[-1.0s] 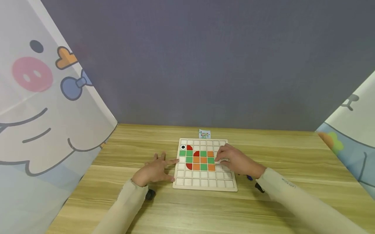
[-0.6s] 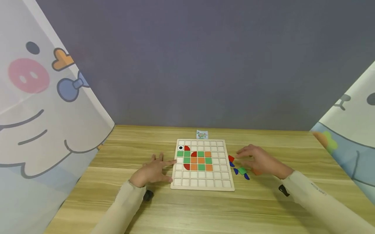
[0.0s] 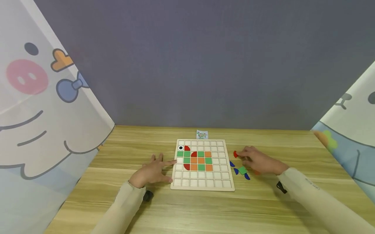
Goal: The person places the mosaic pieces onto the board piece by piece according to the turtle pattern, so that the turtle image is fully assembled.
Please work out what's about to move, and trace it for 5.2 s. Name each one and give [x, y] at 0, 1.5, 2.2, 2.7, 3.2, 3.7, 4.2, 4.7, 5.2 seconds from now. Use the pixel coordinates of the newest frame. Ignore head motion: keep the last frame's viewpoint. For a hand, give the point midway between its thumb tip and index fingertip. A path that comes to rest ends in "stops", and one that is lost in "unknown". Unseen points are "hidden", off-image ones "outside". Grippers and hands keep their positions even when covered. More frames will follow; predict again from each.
red quarter-circle mosaic piece: [236, 154] [230, 156] [216, 153] stops
right hand: [242, 161] [233, 160] [215, 159] [216, 158] [226, 156] [239, 167] [250, 176] [257, 176] [258, 176]

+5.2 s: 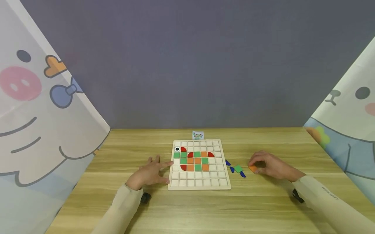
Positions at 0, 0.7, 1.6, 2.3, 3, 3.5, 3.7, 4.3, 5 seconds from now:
orange square mosaic piece: [253, 168] [238, 159] [212, 159] stops
green square mosaic piece: [238, 169] [238, 169] [238, 169] [238, 169] [238, 169] [238, 169] [239, 170] [237, 172] [222, 167]
right hand: [254, 173] [238, 166] [212, 167] [211, 166] [224, 164] [237, 175] [238, 177] [239, 176] [224, 171]

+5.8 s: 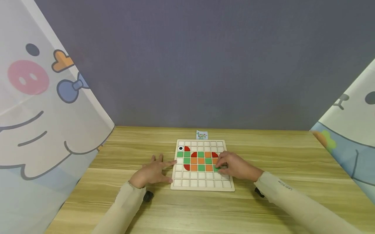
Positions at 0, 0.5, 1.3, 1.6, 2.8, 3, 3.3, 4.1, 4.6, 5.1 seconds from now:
blue semicircle mosaic piece: [232, 165] [232, 165] [232, 165] [232, 165] [237, 161] [234, 160] [235, 160] [227, 161] [223, 159] [223, 160]
right hand: [218, 175] [217, 168] [227, 160] [232, 165] [236, 166] [236, 163] [237, 162] [227, 165] [225, 164] [230, 163]

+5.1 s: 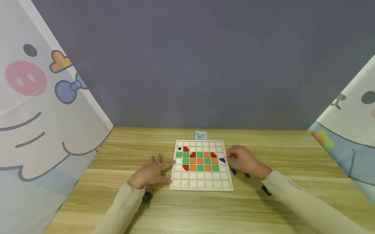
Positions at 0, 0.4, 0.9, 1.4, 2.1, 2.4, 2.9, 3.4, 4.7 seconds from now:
blue semicircle mosaic piece: [234, 172] [234, 172] [233, 171] [234, 172] [226, 167] [210, 167] [195, 175] [190, 176] [192, 177]
right hand: [229, 163] [233, 173] [235, 178] [235, 179] [228, 172] [211, 173] [197, 179] [190, 180] [192, 182]

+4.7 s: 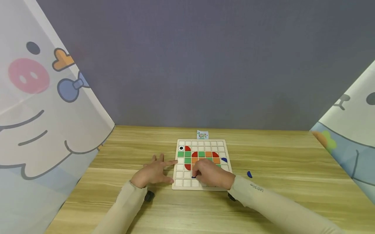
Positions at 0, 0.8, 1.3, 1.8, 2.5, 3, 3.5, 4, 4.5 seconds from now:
right hand: [194, 181] [205, 178] [230, 178] [252, 184] [253, 182] [256, 182] [254, 182] [253, 184] [249, 180]

